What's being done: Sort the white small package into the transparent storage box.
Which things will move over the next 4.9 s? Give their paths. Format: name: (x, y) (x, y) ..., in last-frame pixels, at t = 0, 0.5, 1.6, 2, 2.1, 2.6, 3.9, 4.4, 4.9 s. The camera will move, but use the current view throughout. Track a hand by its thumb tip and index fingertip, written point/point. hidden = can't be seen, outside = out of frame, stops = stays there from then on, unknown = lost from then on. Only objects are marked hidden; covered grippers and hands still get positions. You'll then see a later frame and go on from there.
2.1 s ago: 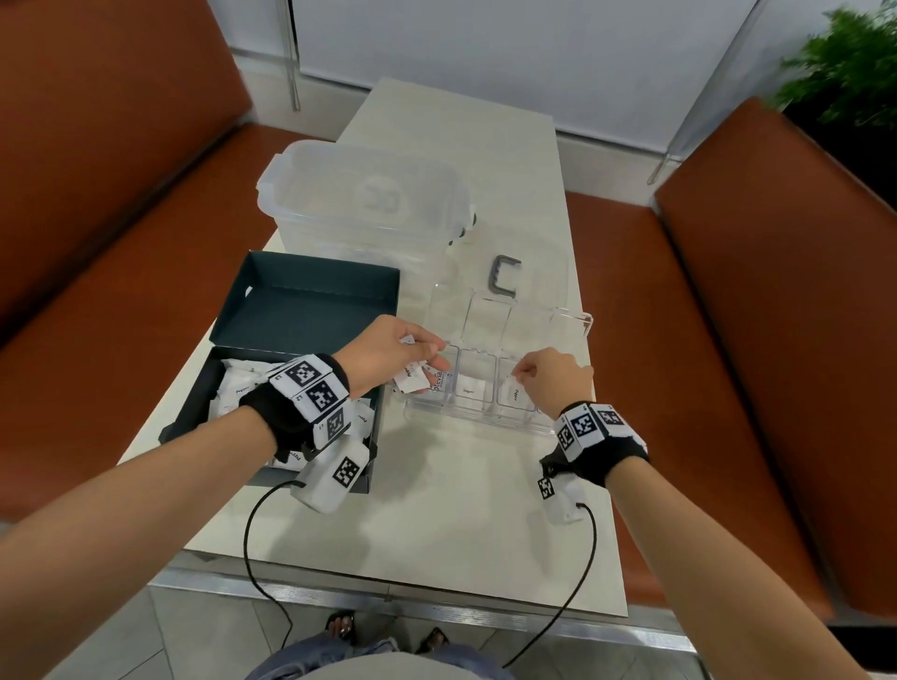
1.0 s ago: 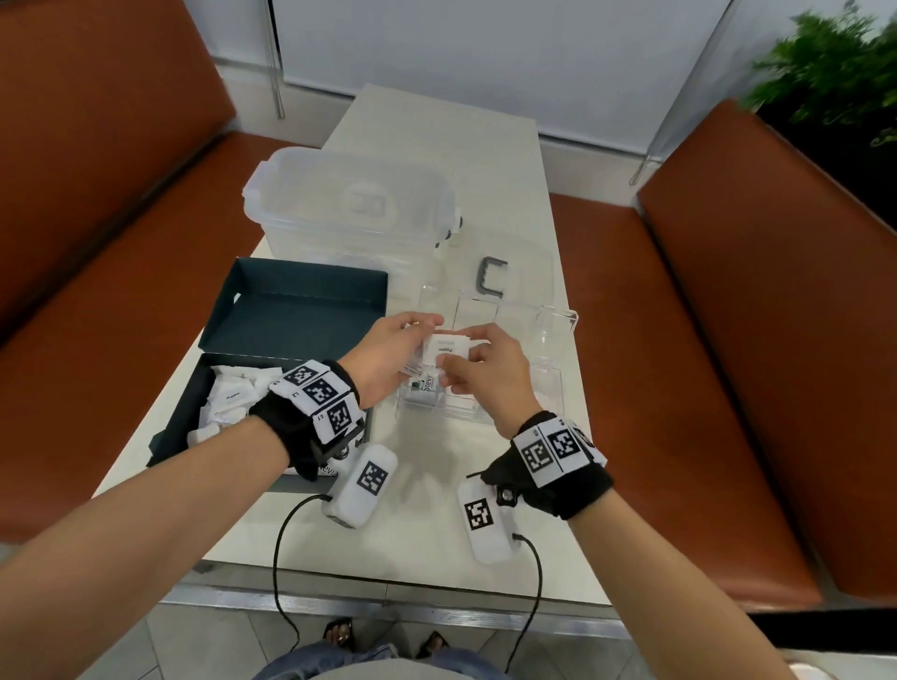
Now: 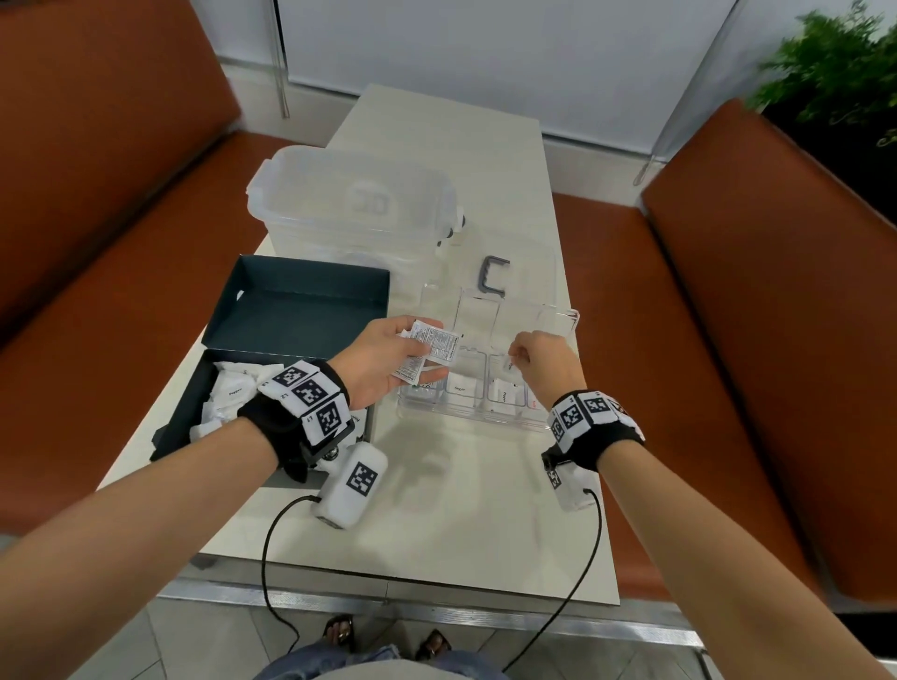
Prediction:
bunch of small white packets: (429, 348) (424, 350) (414, 358) (400, 360) (392, 358) (369, 355) (368, 328) (357, 329) (359, 352)
small white packet: (512, 365) (506, 380) (503, 390) hidden hidden hidden hidden hidden hidden
white printed Stevia packet: hidden hidden (474, 318) (432, 336) (432, 338) (420, 359) (428, 357) (419, 365) (419, 369)
left hand: (429, 349)/(444, 333) (425, 350)/(440, 335) (433, 320)/(440, 324) (426, 338)/(426, 322) (419, 342)/(421, 327) (399, 336)/(405, 330) (408, 329)/(403, 322) (384, 327)/(390, 327) (378, 324)/(389, 324)
right hand: (525, 353)/(513, 355) (518, 355)/(510, 362) (478, 330)/(479, 319) (449, 350)/(436, 331) (437, 337)/(434, 319) (447, 344)/(427, 336) (455, 343)/(448, 335) (434, 363)/(432, 357) (423, 376)/(418, 356)

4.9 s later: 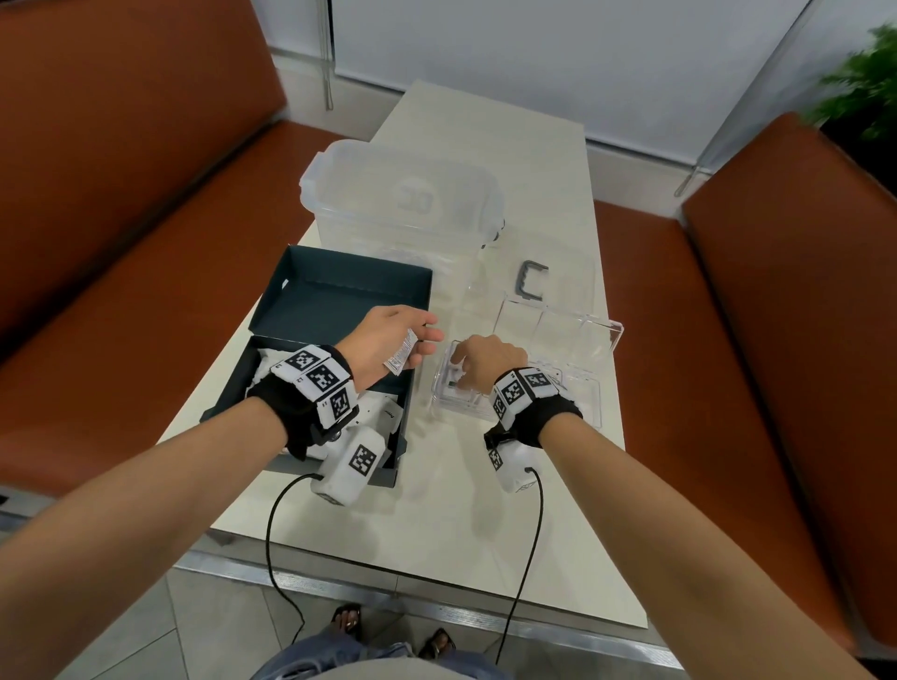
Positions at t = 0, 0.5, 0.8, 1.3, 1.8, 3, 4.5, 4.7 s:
white printed Stevia packet: hidden (447, 332) (475, 329) (468, 356) (458, 372) (449, 381) hidden hidden
bunch of small white packets: hidden hidden hidden hidden hidden hidden (341, 375) (369, 345)
left hand: (424, 324)/(433, 325) (447, 294)/(461, 281) (472, 312)/(472, 318) (449, 344)/(448, 338) (451, 371)/(451, 361) (360, 333)/(364, 329) (247, 379)/(245, 349) (271, 311)/(277, 294)
right hand: (460, 378)/(455, 358) (453, 332)/(460, 322) (493, 326)/(484, 316) (487, 341)/(481, 340) (474, 363)/(470, 356) (396, 324)/(386, 320) (337, 365)/(347, 358) (368, 340)/(375, 336)

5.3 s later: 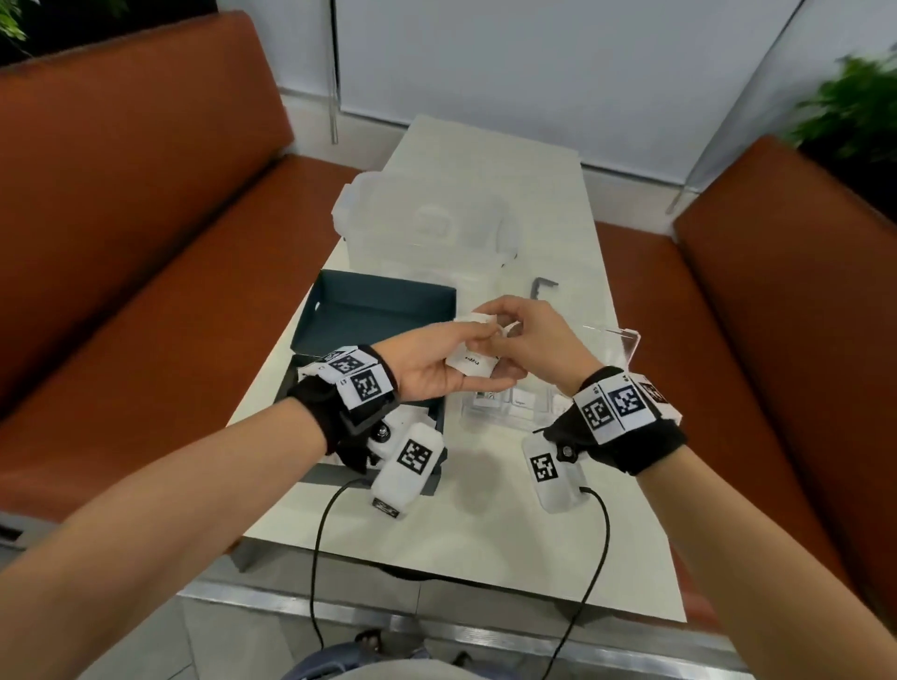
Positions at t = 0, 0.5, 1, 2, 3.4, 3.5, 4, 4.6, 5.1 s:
bunch of small white packets: (474, 349) (524, 351) (521, 345) (515, 351) (528, 324) (517, 327) (474, 326) (466, 329) (461, 333)
small white packet: hidden hidden (592, 358) (570, 387) (578, 405) (578, 405) hidden hidden hidden
small white packet: hidden hidden hidden hidden (604, 343) (608, 337) (547, 367) (535, 377) (532, 381)
left hand: (498, 328)/(512, 335) (540, 334)/(544, 343) (539, 353)/(538, 345) (533, 359)/(532, 350) (554, 321)/(552, 321) (541, 321)/(542, 323) (494, 320)/(498, 324) (487, 321)/(490, 323) (481, 325)/(484, 327)
right hand: (470, 343)/(473, 318) (523, 354)/(548, 328) (596, 358)/(596, 358) (585, 375)/(581, 375) (589, 342)/(596, 341) (595, 335)/(599, 329) (539, 351)/(529, 351) (539, 366)/(525, 365) (540, 371)/(529, 371)

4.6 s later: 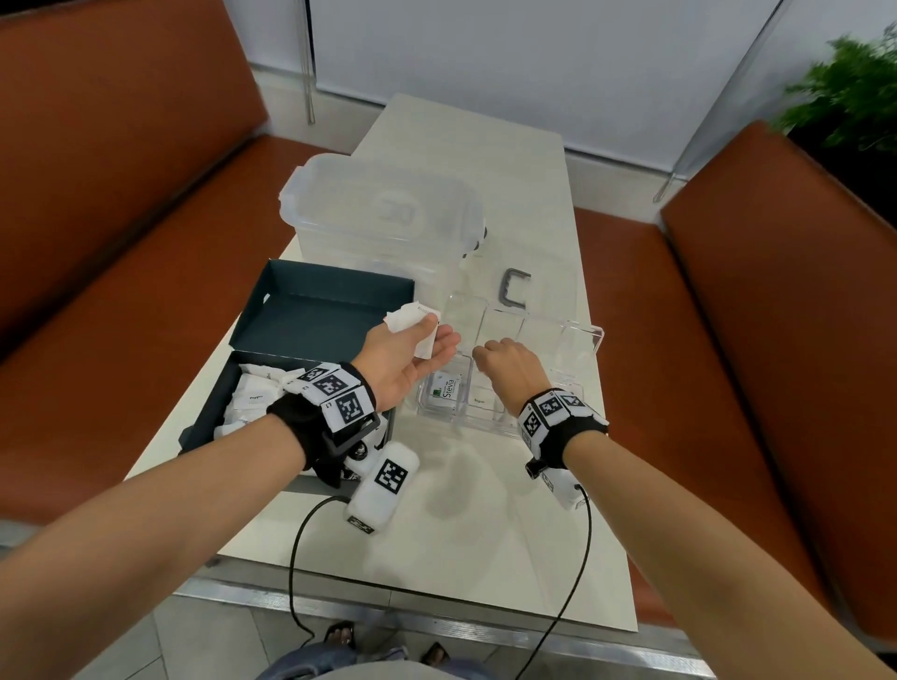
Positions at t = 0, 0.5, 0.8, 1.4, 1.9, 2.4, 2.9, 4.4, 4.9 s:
bunch of small white packets: (413, 325) (408, 330) (422, 335) (458, 343) (453, 341) (438, 338) (432, 342) (481, 335) (497, 349)
small white packet: hidden hidden hidden hidden (498, 351) (502, 386) (492, 390) (488, 402) hidden
small white packet: hidden hidden hidden hidden hidden hidden hidden (513, 345) (536, 359)
left hand: (435, 317)/(440, 320) (429, 321)/(433, 324) (423, 321)/(440, 329) (484, 347)/(478, 334) (486, 359)/(479, 353) (448, 331)/(464, 342) (442, 332)/(459, 343) (500, 323)/(510, 341) (520, 354)/(517, 369)
right hand: (499, 363)/(484, 362) (500, 368)/(489, 368) (507, 344)/(500, 341) (487, 338)/(491, 327) (488, 339)/(490, 310) (507, 379)/(510, 362) (506, 373)/(505, 365) (517, 342)/(523, 335) (537, 373)/(541, 359)

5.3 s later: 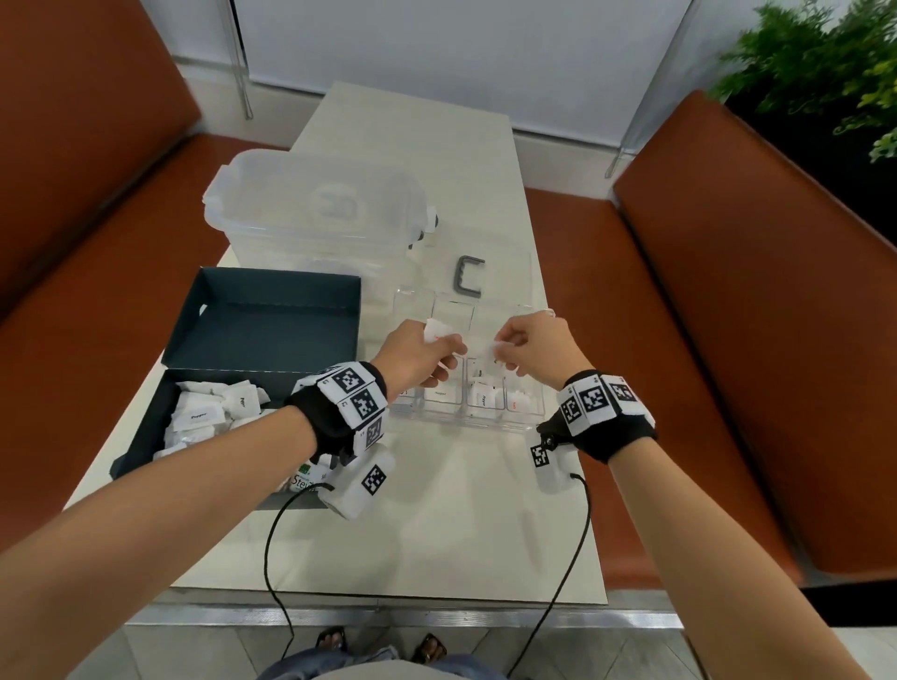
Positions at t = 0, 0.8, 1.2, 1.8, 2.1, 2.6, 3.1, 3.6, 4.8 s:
bunch of small white packets: (440, 332) (410, 338) (404, 337) (421, 347) hidden hidden hidden hidden hidden
small white packet: (489, 352) (482, 380) (483, 385) (483, 395) (483, 395) hidden hidden hidden hidden
small white packet: hidden hidden hidden hidden (461, 346) (537, 380) (520, 395) (514, 397) hidden
left hand: (459, 336)/(462, 352) (430, 340)/(438, 356) (423, 338)/(434, 354) (422, 316)/(444, 354) (459, 295)/(481, 359) (483, 365)/(491, 377) (469, 375)/(477, 384) (461, 373)/(471, 381) (190, 394)/(184, 400)
right hand: (502, 346)/(498, 346) (496, 363)/(489, 358) (493, 360)/(494, 363) (492, 354)/(492, 352) (453, 331)/(457, 334) (548, 381)/(546, 376) (530, 397)/(527, 384) (522, 402)/(520, 389) (266, 412)/(277, 412)

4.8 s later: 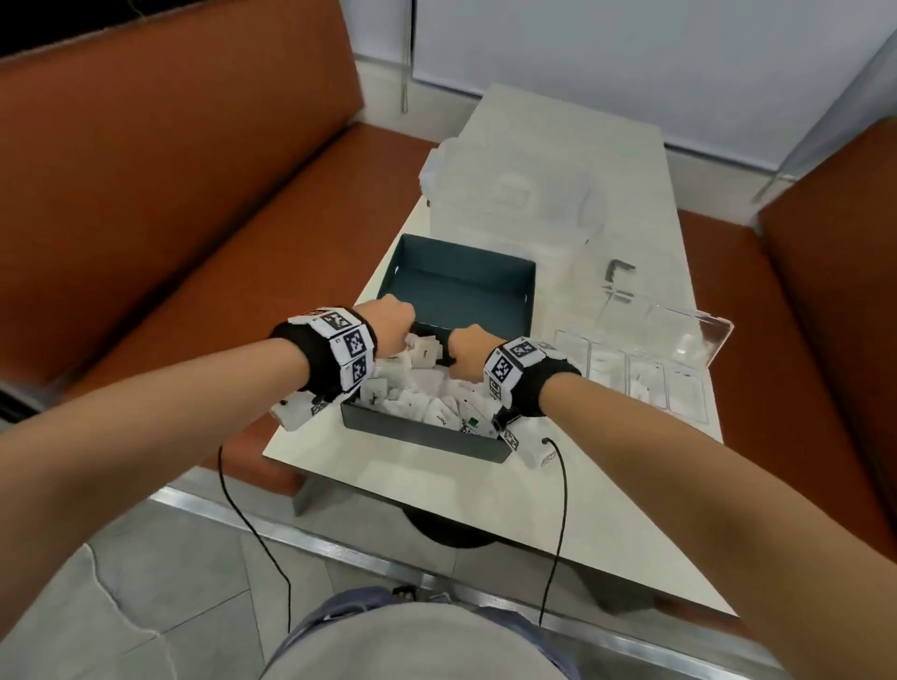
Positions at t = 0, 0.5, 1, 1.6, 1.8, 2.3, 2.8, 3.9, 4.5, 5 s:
bunch of small white packets: hidden (409, 370) (413, 365) (440, 314) (460, 309) (499, 307) (545, 318) (585, 316) (585, 319) (605, 331)
left hand: (400, 337)/(393, 341) (396, 386)/(398, 364) (404, 388)/(407, 356) (452, 307)/(445, 286) (467, 283)/(463, 280) (511, 289)/(514, 290) (576, 320)/(556, 294) (592, 284)/(597, 295) (599, 293)/(597, 293) (621, 315)/(616, 309)
right hand: (453, 365)/(459, 367) (407, 390)/(410, 359) (422, 401)/(417, 388) (442, 335)/(444, 317) (453, 322)/(453, 306) (486, 306)/(507, 305) (594, 292)/(585, 295) (618, 320)/(617, 321) (623, 314)/(628, 297) (629, 303)/(618, 293)

